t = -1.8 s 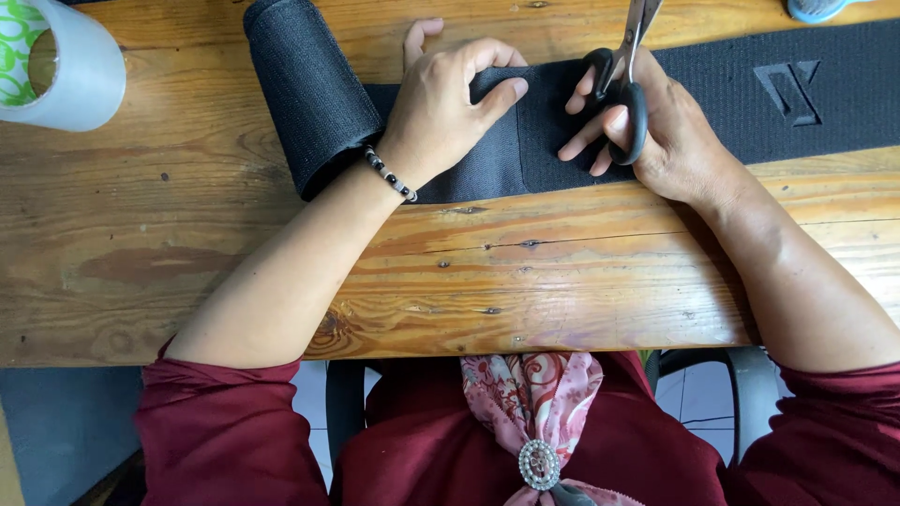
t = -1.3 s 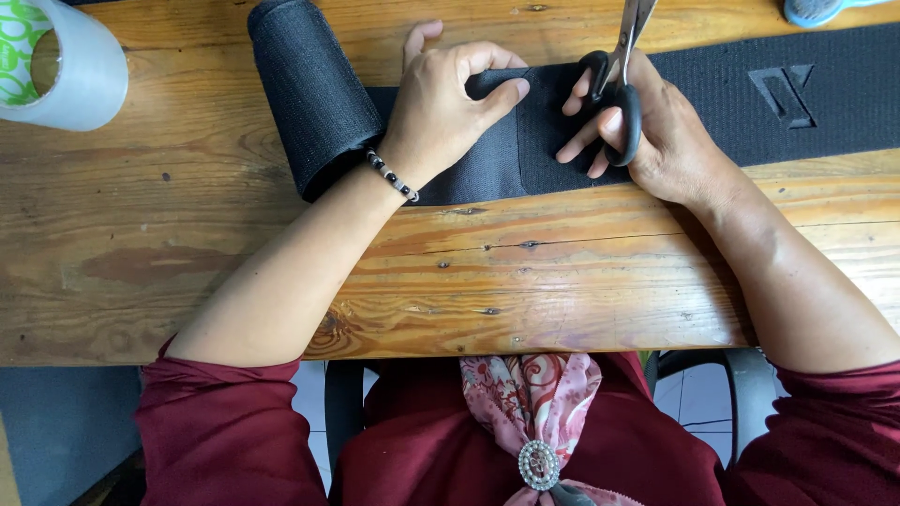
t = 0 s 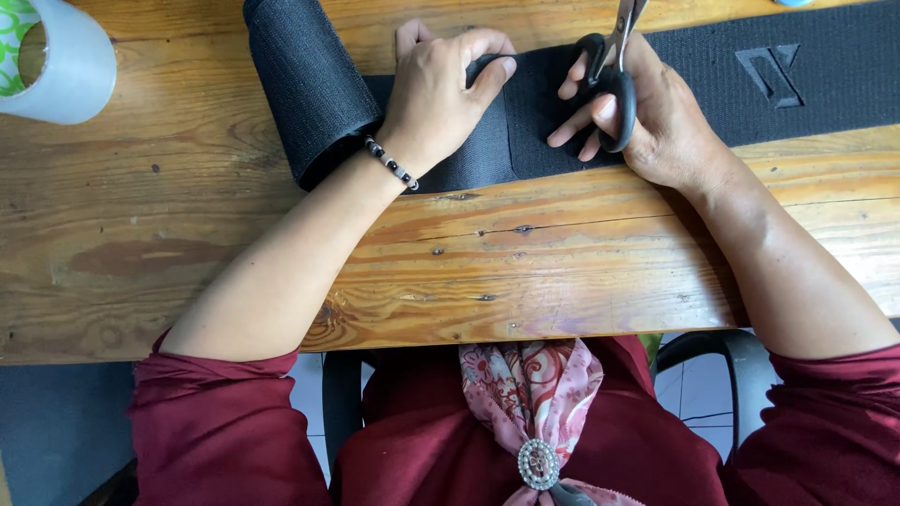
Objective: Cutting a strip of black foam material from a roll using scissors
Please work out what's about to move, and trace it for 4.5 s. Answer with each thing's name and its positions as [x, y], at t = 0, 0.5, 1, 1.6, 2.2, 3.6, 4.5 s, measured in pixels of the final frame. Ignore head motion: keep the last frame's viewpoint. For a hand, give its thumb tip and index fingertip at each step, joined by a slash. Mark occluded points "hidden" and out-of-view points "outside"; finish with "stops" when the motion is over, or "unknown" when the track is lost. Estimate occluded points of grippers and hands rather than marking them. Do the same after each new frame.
black-handled scissors: [616, 65] [626, 62] [610, 82] [600, 82] [596, 100] [531, 222] [526, 214]
right hand: [596, 102]/[581, 73] [603, 122]/[585, 77] [598, 137]/[567, 113] [589, 147]/[562, 116] [594, 165]/[557, 142] [541, 239]/[508, 275] [532, 229]/[497, 263]

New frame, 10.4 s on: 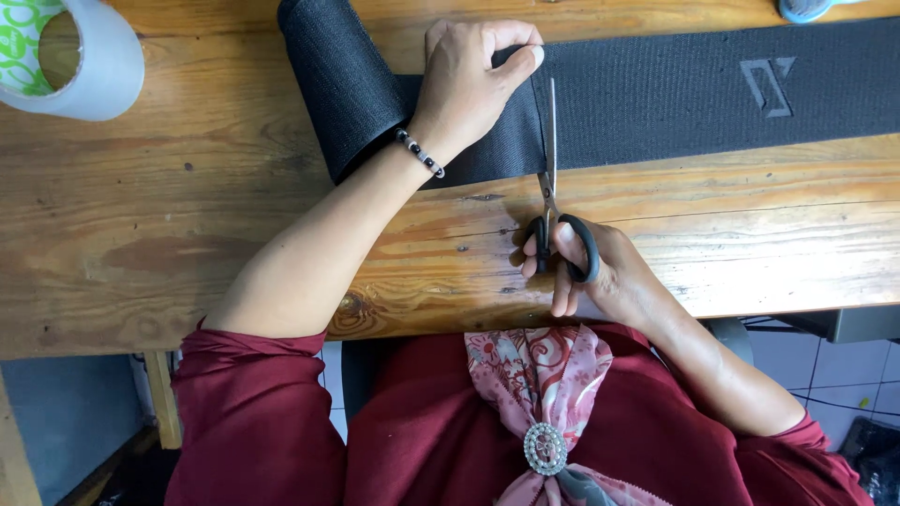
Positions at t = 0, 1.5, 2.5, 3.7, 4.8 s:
black-handled scissors: [550, 207] [550, 195] [533, 171] [525, 182] [525, 184]
black foam roll with unrolled strip: [513, 134] [511, 123] [496, 103] [493, 114] [495, 116]
left hand: [542, 46]/[533, 70] [539, 35]/[540, 56] [523, 18]/[522, 33] [521, 31]/[526, 30] [524, 30]/[529, 34]
right hand: [560, 224]/[527, 257] [558, 214]/[530, 247] [545, 182]/[510, 224] [539, 199]/[498, 232] [539, 200]/[496, 233]

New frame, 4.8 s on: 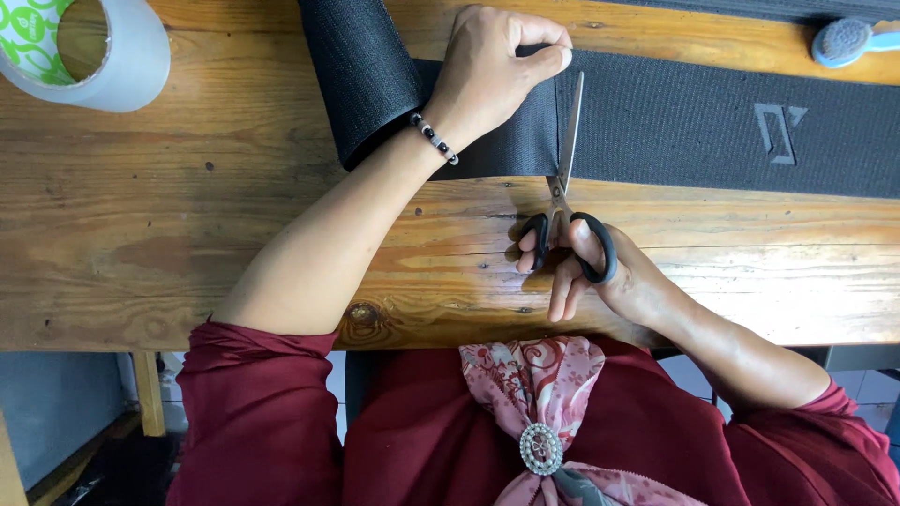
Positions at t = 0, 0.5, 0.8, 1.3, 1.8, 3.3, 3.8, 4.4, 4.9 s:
black-handled scissors: [560, 205] [561, 203] [560, 204] [561, 203] [564, 199] [542, 202] [525, 199] [526, 201] [529, 209]
black foam roll with unrolled strip: [529, 132] [528, 130] [529, 131] [528, 128] [530, 127] [504, 133] [490, 130] stops
left hand: [568, 49]/[571, 53] [566, 48]/[567, 63] [567, 45]/[560, 67] [568, 44]/[565, 62] [571, 38]/[562, 63] [542, 42]/[535, 64] [528, 38]/[523, 62] stops
right hand: [578, 225]/[522, 250] [579, 226]/[524, 250] [576, 226]/[524, 251] [571, 222]/[530, 251] [572, 215]/[536, 251] [550, 213]/[514, 250] [535, 213]/[500, 246] [535, 216]/[497, 247] [544, 228]/[501, 254]

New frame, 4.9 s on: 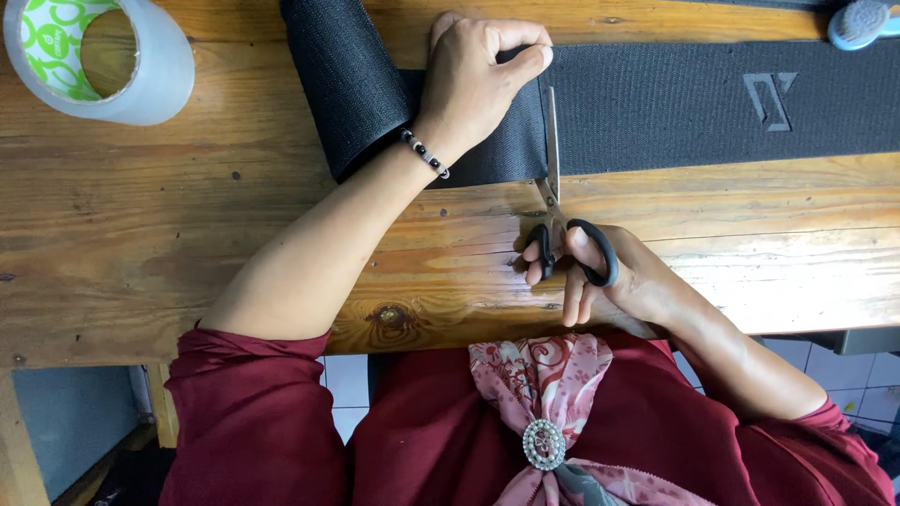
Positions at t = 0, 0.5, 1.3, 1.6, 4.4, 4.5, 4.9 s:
black foam roll with unrolled strip: [516, 138] [515, 138] [517, 138] [516, 137] [487, 157] stops
left hand: [551, 49]/[545, 72] [550, 47]/[543, 75] [551, 46]/[541, 74] [551, 47]/[546, 71] [522, 87]/[527, 80] stops

